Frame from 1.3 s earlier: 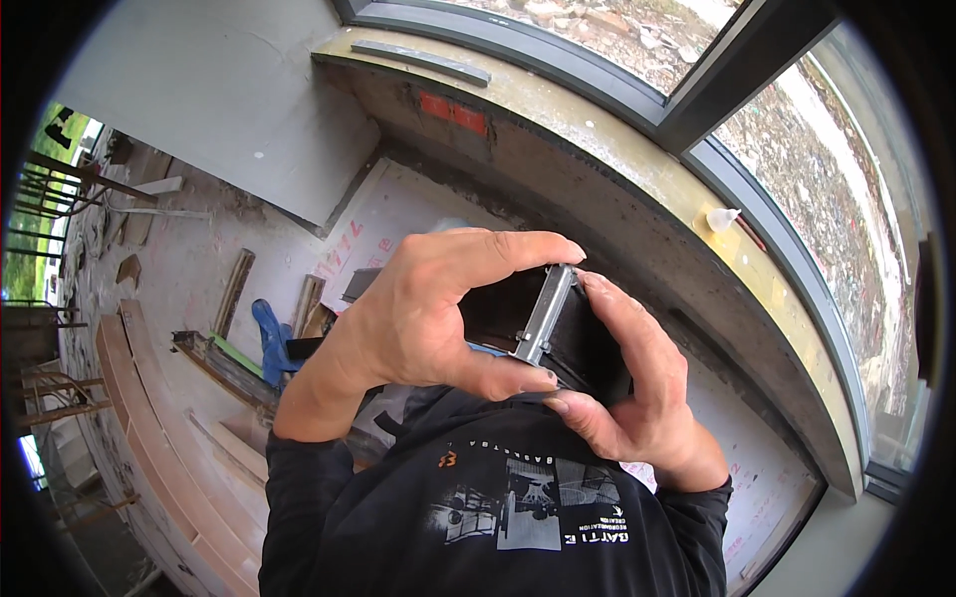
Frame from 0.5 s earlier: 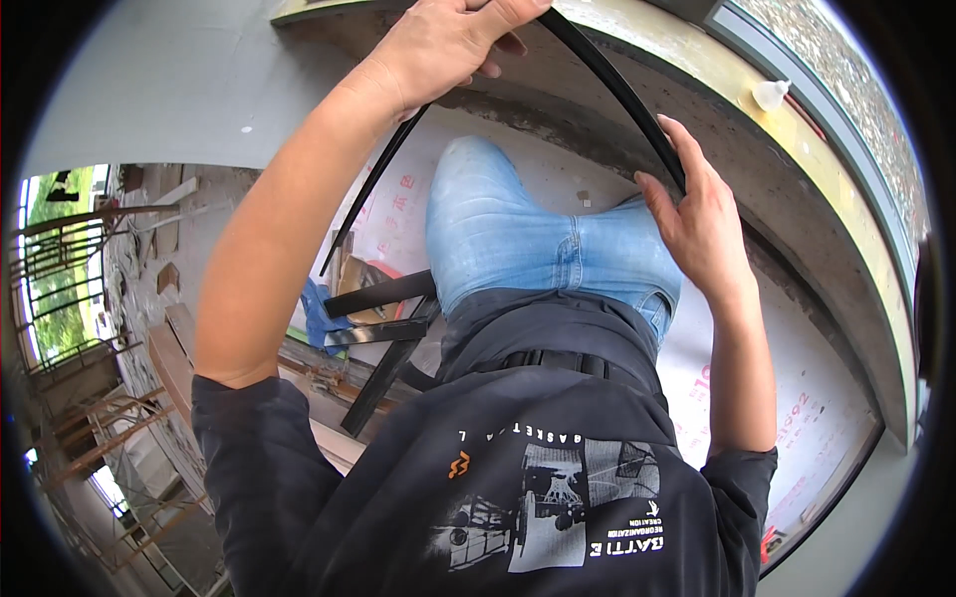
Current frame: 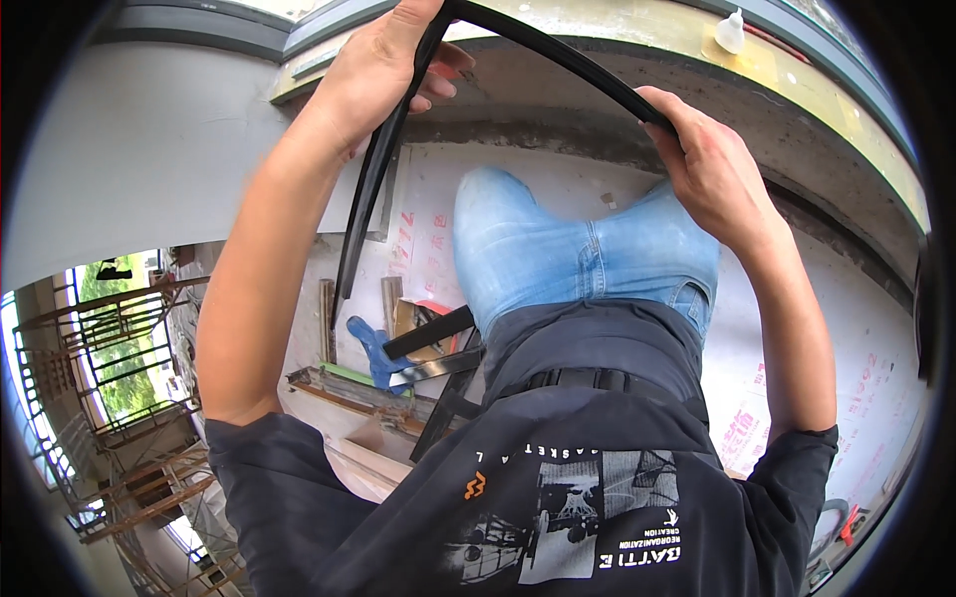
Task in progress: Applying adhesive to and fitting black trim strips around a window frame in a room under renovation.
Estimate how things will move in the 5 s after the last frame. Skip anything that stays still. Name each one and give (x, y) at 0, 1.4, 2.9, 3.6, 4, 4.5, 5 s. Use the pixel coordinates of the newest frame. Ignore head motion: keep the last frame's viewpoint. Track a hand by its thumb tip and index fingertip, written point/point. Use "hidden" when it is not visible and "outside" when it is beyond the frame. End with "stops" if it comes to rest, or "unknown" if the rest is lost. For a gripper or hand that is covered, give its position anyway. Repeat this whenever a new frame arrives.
black L-shaped trim with metal corner joint: (463, 12) outside (453, 155) (533, 224) (549, 221) (617, 219) (645, 276)
left hand: outside/(458, 44) outside/(464, 31) (472, 321)/(468, 68) (551, 386)/(509, 53) (565, 398)/(519, 23) (593, 430)/outside (602, 475)/(614, 9)
right hand: (658, 127)/(641, 92) (681, 144)/(657, 96) (683, 345)/(761, 219) (724, 38)/(736, 32) unknown

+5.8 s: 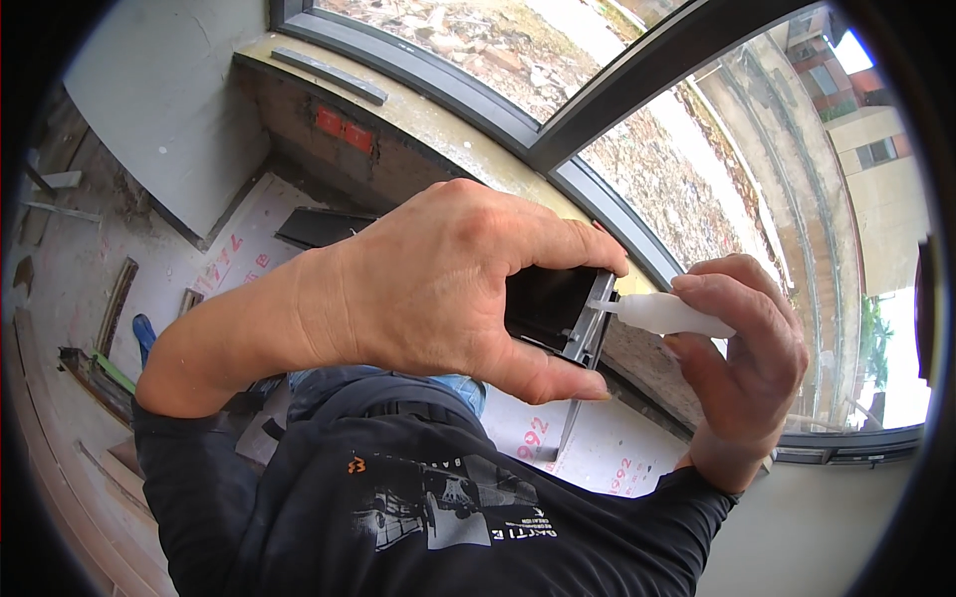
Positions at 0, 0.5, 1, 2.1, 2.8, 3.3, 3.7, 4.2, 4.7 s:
black L-shaped trim with metal corner joint: (589, 318) (594, 320) (591, 318) (589, 309) (585, 300) (580, 295) (577, 295) (567, 291) (548, 285)
small white glue bottle: (665, 313) (672, 317) (678, 305) (679, 293) (712, 292) (676, 299) (674, 315) (675, 282) (682, 244)
left hand: (557, 389)/(604, 264) (561, 391)/(611, 265) (561, 388)/(613, 263) (566, 380)/(619, 255) (559, 368)/(611, 248) (552, 364)/(611, 249) (549, 365)/(610, 250) (544, 366)/(599, 245) (533, 361)/(575, 234)
right hand: (657, 342)/(675, 282) (666, 345)/(678, 290) (671, 328)/(681, 275) (661, 328)/(681, 270) (683, 325)/(706, 264) (651, 326)/(668, 275) (644, 343)/(664, 292) (652, 308)/(668, 264) (670, 257)/(674, 225)

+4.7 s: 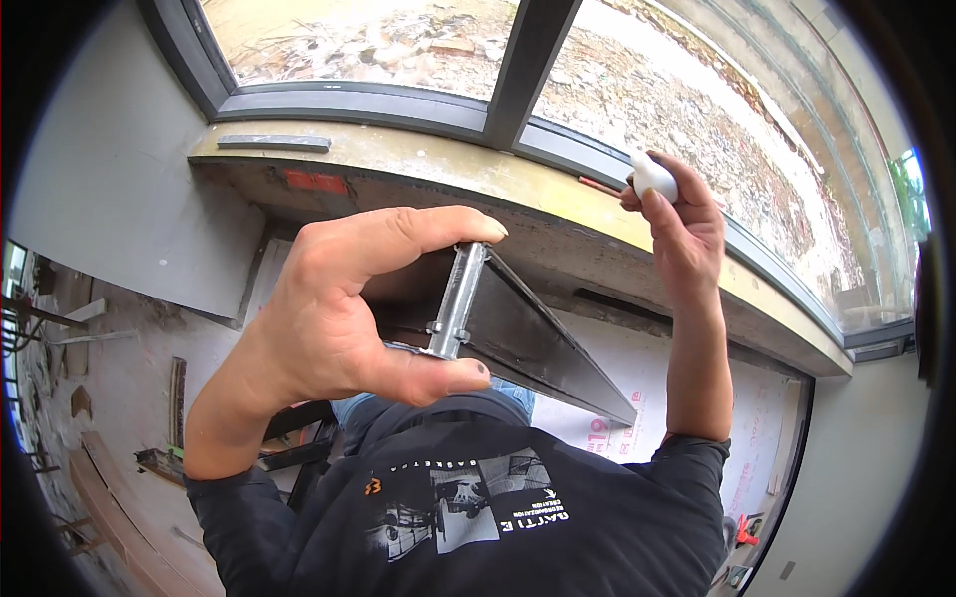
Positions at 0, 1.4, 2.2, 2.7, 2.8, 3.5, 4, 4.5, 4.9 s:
black L-shaped trim with metal corner joint: (459, 300) (448, 283) (471, 301) (473, 314) (473, 317) (464, 337) (461, 355) (483, 321) (500, 313)
small white glue bottle: (651, 179) (595, 199) stops
left hand: (466, 384)/(478, 231) (459, 362)/(480, 220) (483, 417)/(508, 237) (484, 449)/(497, 223) (484, 456)/(501, 229) (493, 456)/(502, 251) (498, 450)/(516, 273) (540, 470)/(507, 223) (495, 494)/(512, 219)
right hand: (648, 197)/(645, 157) (544, 399)/(575, 264) (521, 389)/(550, 265) (523, 398)/(554, 280) (523, 401)/(555, 282) (520, 411)/(552, 290) (519, 426)/(546, 303) (530, 408)/(561, 272) (535, 393)/(548, 263)

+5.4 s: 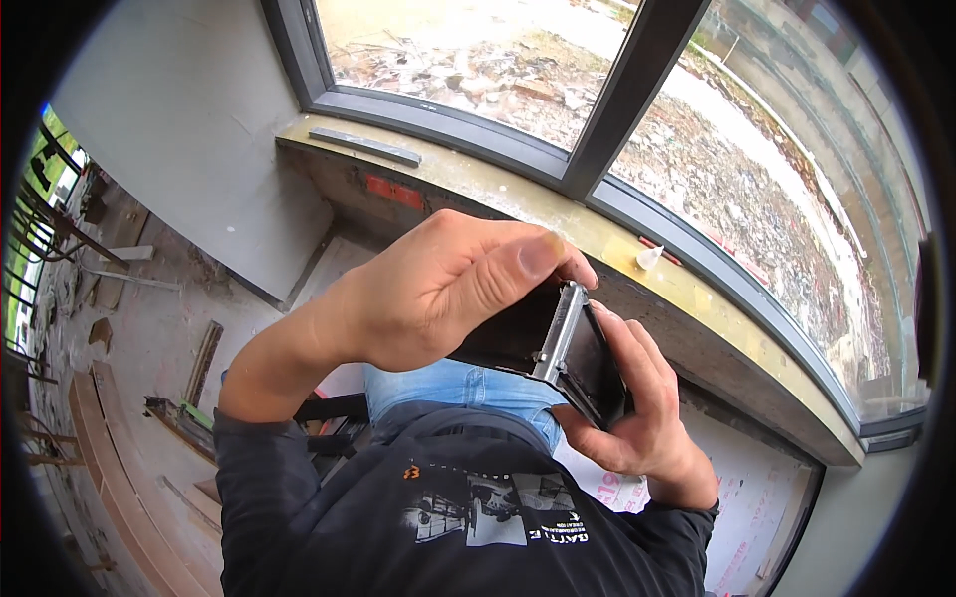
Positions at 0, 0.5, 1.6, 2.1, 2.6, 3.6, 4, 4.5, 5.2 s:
black L-shaped trim with metal corner joint: (562, 333) (514, 320) (483, 357) (440, 341) (415, 341) (403, 441) (417, 443) (428, 365) (528, 281)
left hand: (524, 284)/(567, 282) (525, 241)/(529, 282) (451, 241)/(474, 242) (452, 452)/(460, 278) (445, 377)/(445, 289) (482, 286)/(477, 293) (501, 280)/(486, 291) (373, 293)/(434, 203) (443, 350)/(480, 249)
right hand: (567, 412)/(594, 301) (539, 400)/(542, 295) (518, 428)/(520, 313) (493, 421)/(501, 313) (479, 401)/(488, 326) (435, 443)/(427, 400) (446, 447)/(442, 402) (502, 385)/(483, 350) (563, 389)/(570, 286)

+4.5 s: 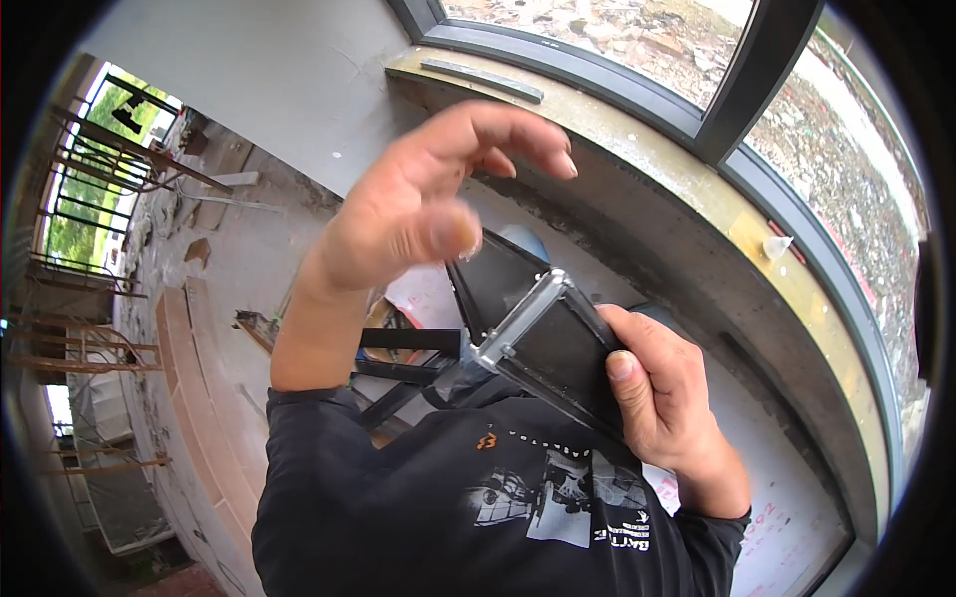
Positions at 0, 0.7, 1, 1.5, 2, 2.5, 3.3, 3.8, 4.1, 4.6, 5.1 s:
black L-shaped trim with metal corner joint: (523, 321) (651, 243) (665, 241) (623, 138) (519, 130) (490, 156) (459, 225) (490, 359) (482, 386) (472, 401) (464, 406)
left hand: (452, 231)/(548, 135) (541, 308)/(600, 196) (554, 306)/(612, 191) (568, 188)/(562, 149) (481, 204)/(493, 167) (446, 220)/(466, 202) (453, 240)/(476, 181) (499, 391)/(518, 299) (473, 417)/(510, 311) (477, 389)/(510, 324) (469, 391)/(501, 342)
right hand: (601, 360)/(587, 314) (666, 381)/(694, 258) (643, 397)/(704, 271) (706, 370)/(713, 350) (707, 380)/(713, 371) (761, 381)/(766, 367) (760, 402)/(756, 370) (758, 447)/(757, 406) (716, 453)/(728, 421) (702, 461)/(719, 422) (692, 464)/(705, 429)

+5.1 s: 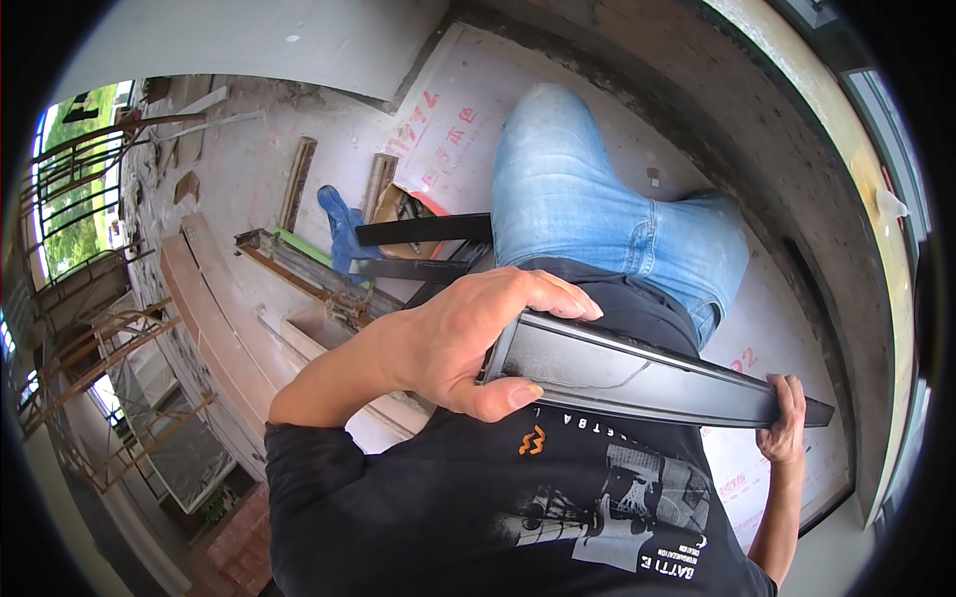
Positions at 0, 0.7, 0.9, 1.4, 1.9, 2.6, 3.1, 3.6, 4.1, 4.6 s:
black L-shaped trim with metal corner joint: (511, 349) (566, 265) (566, 244) (588, 204) (596, 102) (538, 11) (491, 26) (517, 47) (510, 64) (539, 65)
left hand: (528, 386)/(576, 307) (532, 283)/(611, 195) (551, 194)/(633, 177) (516, 295)/(533, 210) (500, 232)/(502, 185) (462, 155)/(463, 119) (449, 101)/(449, 96) (479, 107)/(476, 98) (470, 117)/(471, 108) (469, 146)/(462, 148)
right hand: (755, 418)/(773, 377) (765, 415)/(771, 372) (767, 414)/(772, 376) (769, 405)/(771, 367) (774, 372)/(777, 343) (779, 318)/(789, 286) (682, 181)/(684, 170) (669, 173)/(667, 163) (656, 177)/(658, 171) (704, 237)/(701, 231)

